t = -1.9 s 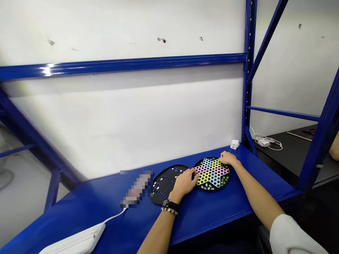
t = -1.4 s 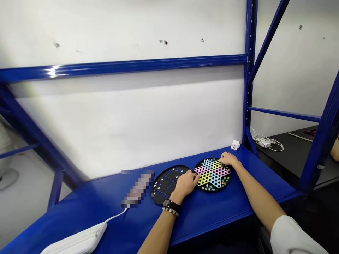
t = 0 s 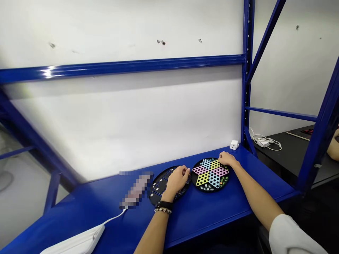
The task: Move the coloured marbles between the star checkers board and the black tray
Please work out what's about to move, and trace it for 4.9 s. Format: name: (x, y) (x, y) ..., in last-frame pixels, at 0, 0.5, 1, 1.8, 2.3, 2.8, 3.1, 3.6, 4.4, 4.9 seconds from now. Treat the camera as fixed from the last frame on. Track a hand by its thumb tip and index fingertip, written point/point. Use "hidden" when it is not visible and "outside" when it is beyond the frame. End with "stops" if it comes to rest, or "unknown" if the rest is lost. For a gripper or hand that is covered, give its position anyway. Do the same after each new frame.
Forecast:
round Chinese checkers board with coloured star: (210, 174) (210, 173) (212, 176) (213, 177) (213, 180) stops
left hand: (190, 169)/(189, 175) (200, 180)/(196, 182) (196, 172)/(200, 171) (194, 171)/(197, 175) (197, 175)/(195, 176) (197, 177)/(196, 180) (197, 176)/(195, 184) (185, 170)/(184, 179) (189, 172)/(188, 171) (203, 195)/(198, 183)
right hand: (220, 160)/(220, 160) (212, 162)/(211, 163) (213, 157)/(216, 162) (208, 163)/(216, 163) (210, 164)/(220, 165) (210, 164)/(220, 166) (210, 164)/(220, 166) (210, 163)/(220, 166) (210, 163)/(219, 166) (213, 164)/(207, 163)

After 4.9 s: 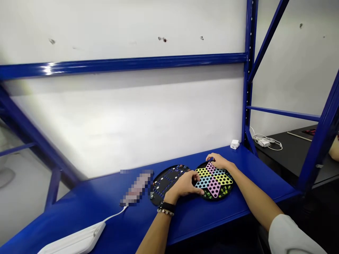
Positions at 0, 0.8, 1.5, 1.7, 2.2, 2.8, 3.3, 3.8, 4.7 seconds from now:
left hand: (203, 194)/(198, 182) (200, 175)/(197, 178) (199, 175)/(195, 175) (199, 176)/(195, 176) (198, 175)/(196, 180) (195, 171)/(193, 182) (187, 171)/(184, 174) (200, 175)/(196, 178) (193, 168)/(191, 177)
right hand: (213, 163)/(207, 162) (209, 163)/(218, 164) stops

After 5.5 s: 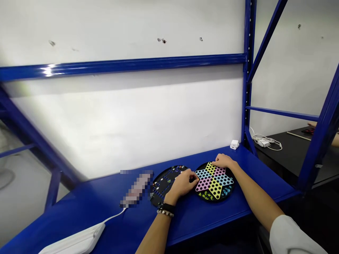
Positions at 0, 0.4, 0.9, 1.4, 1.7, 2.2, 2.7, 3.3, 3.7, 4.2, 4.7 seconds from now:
left hand: (196, 178)/(196, 180) (185, 175)/(185, 176) (187, 175)/(189, 174) (200, 188)/(197, 185) (202, 190)/(197, 186) (197, 176)/(197, 177) (197, 175)/(197, 178) (202, 177)/(199, 178) (202, 177)/(199, 178) (201, 178)/(200, 180) (201, 178)/(198, 187)
right hand: (213, 164)/(220, 166) (212, 164)/(219, 167) (212, 163)/(220, 166) (212, 164)/(216, 164) (207, 167)/(206, 165) (212, 161)/(219, 165) (208, 167)/(214, 167) (211, 164)/(215, 164) stops

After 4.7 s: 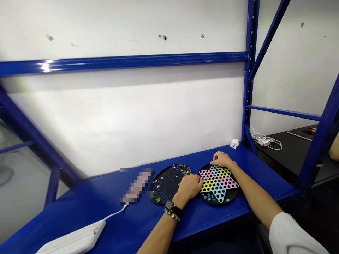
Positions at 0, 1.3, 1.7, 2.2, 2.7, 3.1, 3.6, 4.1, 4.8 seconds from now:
round Chinese checkers board with coloured star: (218, 183) (218, 183) (214, 183) (214, 183) (214, 183) (214, 183) (214, 178) (214, 179) (217, 182)
left hand: (201, 177)/(198, 185) (201, 178)/(200, 180) (197, 178)/(197, 178) (197, 178)/(196, 178) (196, 173)/(195, 175) (185, 173)/(183, 174) (189, 171)/(191, 172) (197, 175)/(197, 172) (200, 176)/(198, 176)

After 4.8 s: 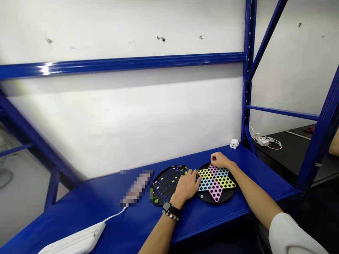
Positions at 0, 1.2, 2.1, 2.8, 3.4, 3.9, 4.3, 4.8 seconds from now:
left hand: (200, 177)/(198, 177) (200, 175)/(196, 183) (190, 197)/(189, 190) (182, 179)/(185, 176) (200, 182)/(202, 183) (201, 180)/(201, 184) (203, 180)/(201, 186) (194, 173)/(193, 181)

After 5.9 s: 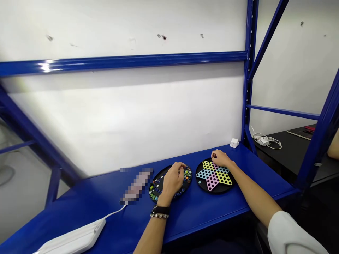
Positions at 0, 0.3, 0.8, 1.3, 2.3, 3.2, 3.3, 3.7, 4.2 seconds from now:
left hand: (182, 167)/(186, 169) (181, 170)/(184, 171) (185, 181)/(187, 179) (198, 179)/(198, 178) (181, 194)/(185, 189) (185, 190)/(186, 189) (185, 190)/(186, 189) (184, 189)/(185, 190) (185, 185)/(187, 182)

